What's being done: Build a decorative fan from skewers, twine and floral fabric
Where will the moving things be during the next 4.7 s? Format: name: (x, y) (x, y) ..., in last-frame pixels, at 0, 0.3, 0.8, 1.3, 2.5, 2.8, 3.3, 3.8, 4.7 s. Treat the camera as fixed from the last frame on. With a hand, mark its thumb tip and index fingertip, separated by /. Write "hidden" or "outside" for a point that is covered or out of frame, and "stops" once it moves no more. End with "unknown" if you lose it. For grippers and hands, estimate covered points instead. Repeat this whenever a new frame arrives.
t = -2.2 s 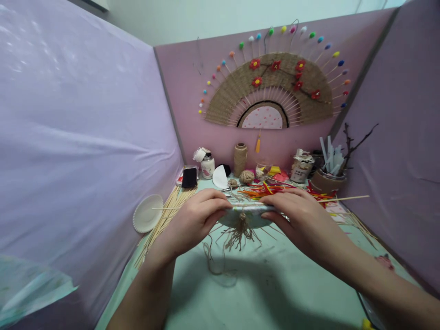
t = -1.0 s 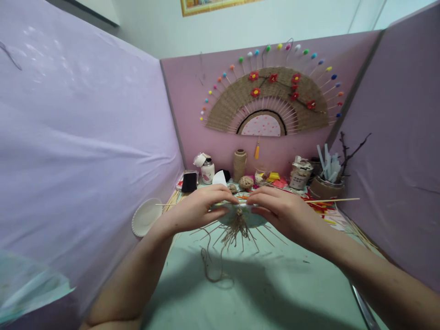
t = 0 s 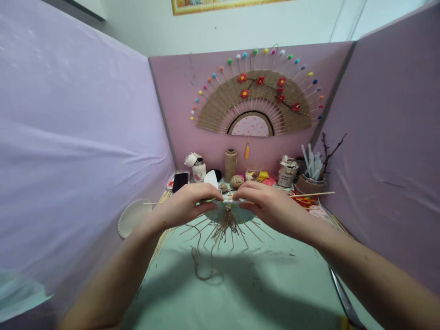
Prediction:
floral fabric fan with skewer ribs and twine tassel: (229, 209) (230, 208) (230, 208) (232, 209) (241, 201) (242, 205) (240, 209) stops
left hand: (218, 205)/(224, 202) (216, 204)/(220, 201) (206, 204)/(207, 201) (206, 204)/(209, 203) (211, 201)/(215, 196) (208, 206)/(216, 203) (205, 210)/(214, 211) (214, 217)/(221, 214) (223, 220)/(236, 213)
right hand: (242, 203)/(234, 203) (244, 203)/(240, 203) (252, 202)/(250, 202) (255, 203)/(252, 202) (260, 205)/(260, 200) (262, 208)/(262, 202) (260, 212)/(261, 204) (263, 212)/(260, 206) (255, 217)/(251, 208)

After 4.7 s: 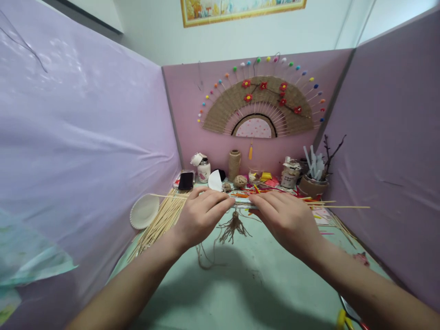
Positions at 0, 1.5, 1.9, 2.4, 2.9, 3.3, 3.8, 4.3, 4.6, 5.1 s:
floral fabric fan with skewer ribs and twine tassel: (239, 199) (242, 212) (246, 227) (250, 247) (254, 228) (246, 232) (242, 229) (244, 234) (245, 232) (259, 245)
left hand: (225, 208)/(236, 201) (214, 219)/(222, 220) (210, 233)/(220, 237) (205, 252)/(216, 257) (230, 273)/(229, 266) (226, 229)/(242, 233) (218, 230)/(231, 230) (225, 238)/(232, 233) (229, 239)/(235, 232) (256, 272)/(253, 254)
right hand: (255, 206)/(251, 199) (276, 225)/(263, 223) (286, 243)/(273, 241) (297, 261)/(282, 261) (292, 244)/(280, 242) (285, 261)/(271, 263) (280, 260)/(275, 249) (277, 257)/(276, 253) (273, 256)/(272, 240) (270, 248)/(263, 239)

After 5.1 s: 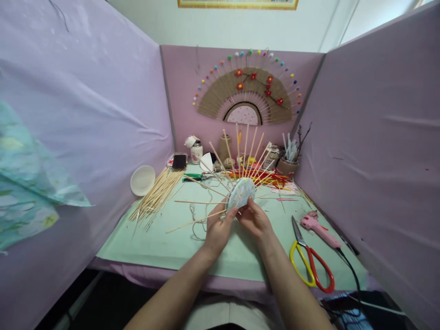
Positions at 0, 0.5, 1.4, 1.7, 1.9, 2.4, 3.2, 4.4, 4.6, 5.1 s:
floral fabric fan with skewer ribs and twine tassel: (241, 193) (246, 195) (242, 190) (232, 192) (224, 188) (212, 178) (218, 178) (205, 184) (205, 185) (201, 185)
pink hot glue gun: (316, 226) (316, 226) (316, 226) (316, 226) (316, 226) (316, 226) (316, 226) (316, 226) (315, 224) (334, 216)
left hand: (237, 206)/(236, 197) (246, 220)/(235, 196) (226, 208)/(224, 192) (238, 203)/(237, 191) (225, 192)/(227, 186) (215, 184)/(214, 172) (218, 186)/(220, 172) (200, 185)/(200, 182) (201, 186)/(201, 182) (196, 187)/(196, 183)
right hand: (249, 195)/(244, 194) (248, 195)/(245, 193) (244, 190)/(239, 189) (238, 191)/(232, 189) (234, 197)/(231, 199) (202, 240)/(205, 227) (244, 186)/(245, 191) (302, 217)/(303, 211) (313, 227)/(324, 222) (331, 220)/(327, 223)

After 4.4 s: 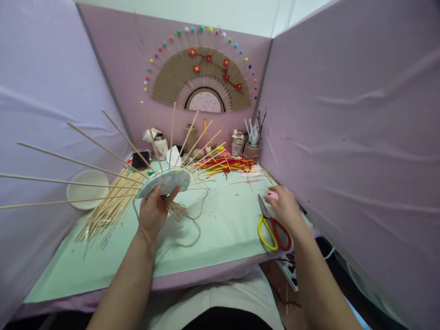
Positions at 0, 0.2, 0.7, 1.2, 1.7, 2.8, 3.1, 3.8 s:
floral fabric fan with skewer ribs and twine tassel: (165, 182) (165, 183) (163, 184) (175, 189) (182, 179) stops
pink hot glue gun: (274, 197) (276, 199) (286, 190) (241, 211) (184, 226) (181, 225) stops
left hand: (159, 185)/(159, 182) (160, 186)/(160, 182) (154, 188)/(155, 184) (176, 194)/(174, 185) (179, 185)/(176, 174) stops
right hand: (264, 196)/(265, 190) (275, 202)/(282, 196) (285, 194)/(283, 196) (241, 220)/(228, 214) (199, 232)/(195, 235) (196, 228)/(193, 224) (196, 228)/(196, 224) (196, 228)/(190, 228)

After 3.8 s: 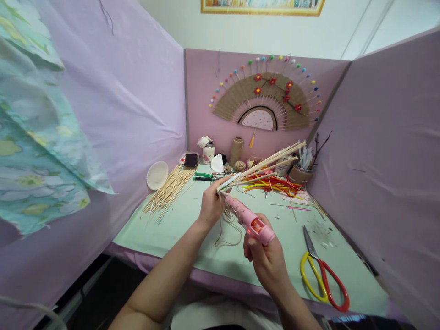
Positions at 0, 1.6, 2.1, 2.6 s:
floral fabric fan with skewer ribs and twine tassel: (229, 182) (229, 205) stops
pink hot glue gun: (250, 221) (329, 216) (324, 217) (319, 217)
long translucent glue stick: hidden hidden (309, 143) (308, 128)
left hand: (231, 188)/(233, 178) (233, 169)/(230, 167) (311, 148)/(310, 150) (308, 96)/(301, 106)
right hand: (248, 232)/(240, 230) (329, 222)/(303, 216) unknown

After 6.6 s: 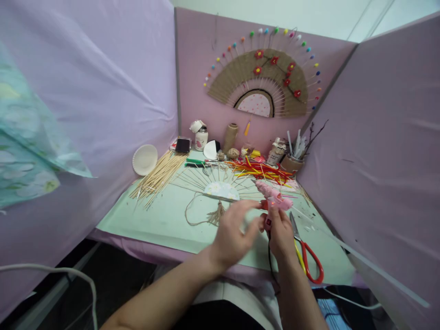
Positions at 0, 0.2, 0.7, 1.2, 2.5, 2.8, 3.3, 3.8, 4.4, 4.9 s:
floral fabric fan with skewer ribs and twine tassel: (221, 191) (221, 191) (222, 190) (223, 192) (212, 171) (216, 168) (192, 159) (207, 160) (241, 179) (237, 183)
pink hot glue gun: (274, 197) (269, 186) (256, 180) (253, 179) (305, 199) (286, 195) (359, 205) (335, 206) (292, 180) (283, 184)
long translucent glue stick: (363, 259) (338, 229) (311, 207) (303, 200) (375, 258) (352, 235) (424, 278) (402, 260) (358, 236) (348, 231)
left hand: (257, 219)/(258, 205) (219, 199)/(217, 194) (189, 190)/(188, 186) (207, 189)/(206, 185) (198, 171)/(198, 165) (204, 166)/(202, 161) (179, 163)/(179, 157) (190, 174)/(191, 157) (220, 197)/(225, 176) (239, 190)/(236, 184)
right hand: (270, 204)/(260, 204) (266, 190)/(257, 192) (254, 181)/(246, 186) (251, 179)/(244, 185) (305, 210)/(282, 203) (293, 210)/(265, 202) (355, 206)/(333, 203) (329, 208)/(314, 207) (294, 193)/(268, 186) (287, 196)/(260, 193)

